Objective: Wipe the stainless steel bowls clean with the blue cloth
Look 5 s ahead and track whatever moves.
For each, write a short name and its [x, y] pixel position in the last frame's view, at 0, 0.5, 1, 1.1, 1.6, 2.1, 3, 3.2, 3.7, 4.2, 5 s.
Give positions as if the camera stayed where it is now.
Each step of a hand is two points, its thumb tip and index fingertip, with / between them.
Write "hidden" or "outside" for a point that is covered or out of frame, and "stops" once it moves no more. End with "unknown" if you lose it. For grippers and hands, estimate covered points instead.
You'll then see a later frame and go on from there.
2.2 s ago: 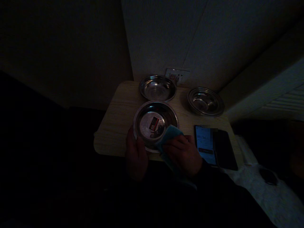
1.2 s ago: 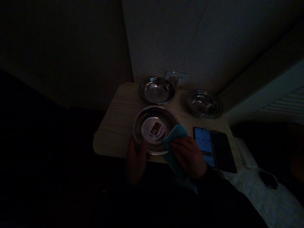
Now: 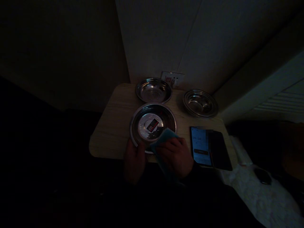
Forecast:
blue cloth: [164, 146] [169, 143] [163, 141] [169, 145] [167, 143] [163, 141] [166, 141] [165, 141] [156, 143] [153, 141] [170, 144]
left hand: [142, 140]/[140, 135] [143, 140]/[142, 138] [143, 140]/[142, 136] [143, 139]/[142, 135] [142, 139]/[142, 135] [140, 139]/[141, 136] [144, 141]/[143, 141] [143, 140]/[139, 137] [141, 140]/[142, 138] stops
right hand: [159, 151]/[157, 149] [161, 149]/[158, 148] [159, 151]/[157, 150] [162, 150]/[159, 149] [161, 150]/[159, 148] [159, 152]/[157, 150] [157, 151]/[155, 149] [158, 152]/[156, 149] [147, 152]/[145, 150] [144, 151]/[142, 150] [168, 146]/[164, 142]

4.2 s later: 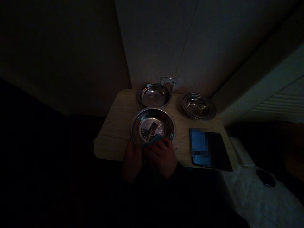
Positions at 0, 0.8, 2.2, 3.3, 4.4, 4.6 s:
blue cloth: [153, 143] [170, 146] [165, 144] [169, 146] [170, 144] [170, 143]
right hand: [145, 153]/[144, 151] [168, 148]/[165, 144] [161, 150]/[159, 150] [161, 150]/[159, 150] [166, 150]/[163, 148] [165, 152]/[161, 150]

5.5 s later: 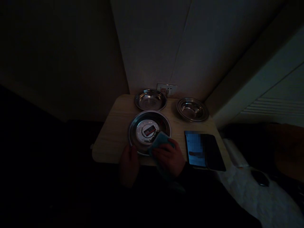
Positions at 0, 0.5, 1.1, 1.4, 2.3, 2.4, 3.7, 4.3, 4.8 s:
blue cloth: [160, 145] [170, 150] [161, 144] [164, 146] [168, 148] [159, 145] [164, 148] [166, 148] [163, 146]
left hand: [135, 145]/[138, 149] [132, 144]/[136, 147] [140, 146]/[139, 146] [139, 145]/[138, 143] [139, 144]/[138, 141] [138, 144]/[138, 141] [136, 141]/[136, 137] [136, 141]/[135, 136] [137, 143]/[136, 138]
right hand: [153, 156]/[149, 154] [173, 147]/[168, 144] [154, 157]/[150, 154] [156, 155]/[153, 153] [164, 151]/[159, 150] [153, 157]/[150, 154] [162, 152]/[157, 150] stops

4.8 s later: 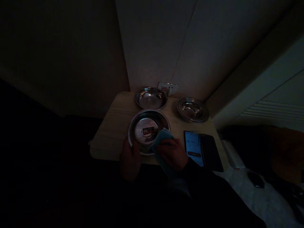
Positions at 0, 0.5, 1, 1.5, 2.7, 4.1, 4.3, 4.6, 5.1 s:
blue cloth: [162, 146] [171, 143] [169, 153] [161, 154] [161, 156] [158, 159] [156, 160] [155, 160] [167, 155]
right hand: [160, 151]/[156, 151] [166, 146]/[163, 146] [179, 140]/[174, 139] [159, 155]/[155, 153] [156, 156]/[153, 157] [157, 155]/[155, 157] [156, 155]/[153, 157] [157, 154]/[155, 155] [165, 152]/[162, 151]

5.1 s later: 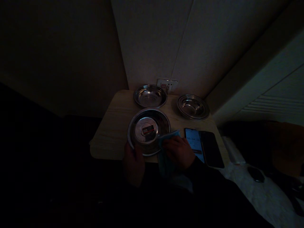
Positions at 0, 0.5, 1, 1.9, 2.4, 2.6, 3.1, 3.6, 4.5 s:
blue cloth: [168, 153] [158, 151] [168, 148] [163, 143] [161, 144] [155, 150] [163, 150] [160, 150] [152, 147]
left hand: [137, 144]/[135, 141] [133, 143]/[134, 143] [131, 136]/[131, 137] [135, 143]/[135, 141] [135, 144]/[135, 141] [134, 145]/[133, 142] [135, 147]/[133, 140] [135, 144]/[133, 138] [133, 144]/[131, 139]
right hand: [166, 149]/[163, 148] [156, 158]/[149, 154] [177, 143]/[173, 138] [158, 150]/[153, 148] [156, 151]/[153, 151] [154, 154]/[151, 156] [157, 154]/[152, 154] [157, 155]/[152, 153] [151, 156]/[146, 155]

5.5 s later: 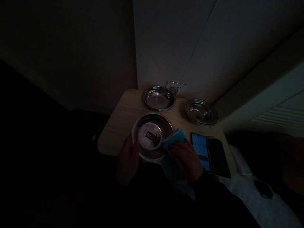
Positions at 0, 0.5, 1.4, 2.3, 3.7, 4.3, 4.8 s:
blue cloth: [172, 152] [168, 151] [160, 151] [162, 150] [162, 147] [165, 152] [175, 145]
left hand: [138, 140]/[137, 131] [140, 146]/[140, 144] [139, 145]/[140, 146] [140, 144]/[141, 145] [138, 145]/[137, 141] [141, 147]/[137, 142] [137, 141]/[137, 139]
right hand: [174, 154]/[168, 150] [168, 158]/[163, 154] [158, 158]/[154, 156] [157, 159]/[152, 156] [159, 157]/[154, 155] [159, 151]/[156, 153] [174, 149]/[169, 147]

